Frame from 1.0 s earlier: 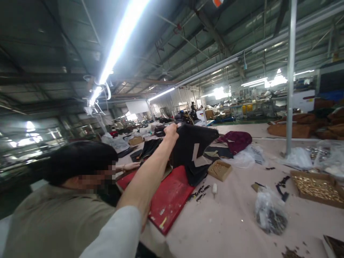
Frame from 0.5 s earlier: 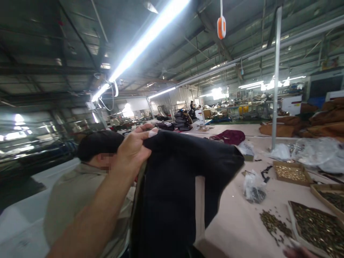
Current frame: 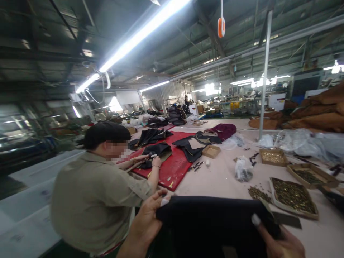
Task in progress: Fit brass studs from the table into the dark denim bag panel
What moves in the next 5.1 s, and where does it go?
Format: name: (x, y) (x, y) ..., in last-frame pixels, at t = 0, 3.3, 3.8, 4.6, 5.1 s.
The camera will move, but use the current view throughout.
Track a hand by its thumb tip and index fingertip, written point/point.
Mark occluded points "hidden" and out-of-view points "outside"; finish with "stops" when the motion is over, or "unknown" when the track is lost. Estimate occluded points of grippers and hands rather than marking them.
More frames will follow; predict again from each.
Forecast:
dark denim bag panel: (215, 228) outside (256, 242) (248, 235) (249, 234)
left hand: (170, 198)/(164, 189) (218, 214)/(217, 226) (223, 207)/(225, 211) (222, 206)/(224, 210) (224, 211)/(222, 211)

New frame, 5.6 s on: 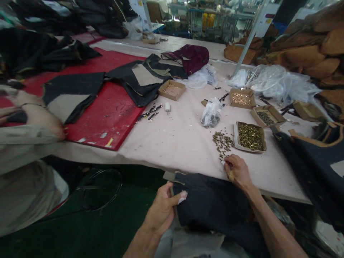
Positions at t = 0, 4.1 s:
dark denim bag panel: (215, 208) (223, 227)
left hand: (188, 192)/(187, 183) (192, 196)/(191, 201)
right hand: (227, 164)/(224, 163) (230, 165)/(230, 166)

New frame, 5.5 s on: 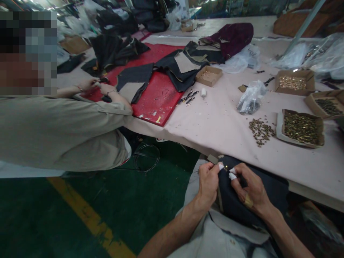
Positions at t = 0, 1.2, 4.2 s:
right hand: (235, 177)/(233, 178) (236, 172)/(235, 171) (263, 146)/(261, 149)

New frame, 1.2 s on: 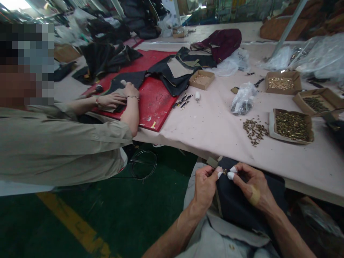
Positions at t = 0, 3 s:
right hand: (234, 174)/(233, 173) (259, 146)/(257, 149)

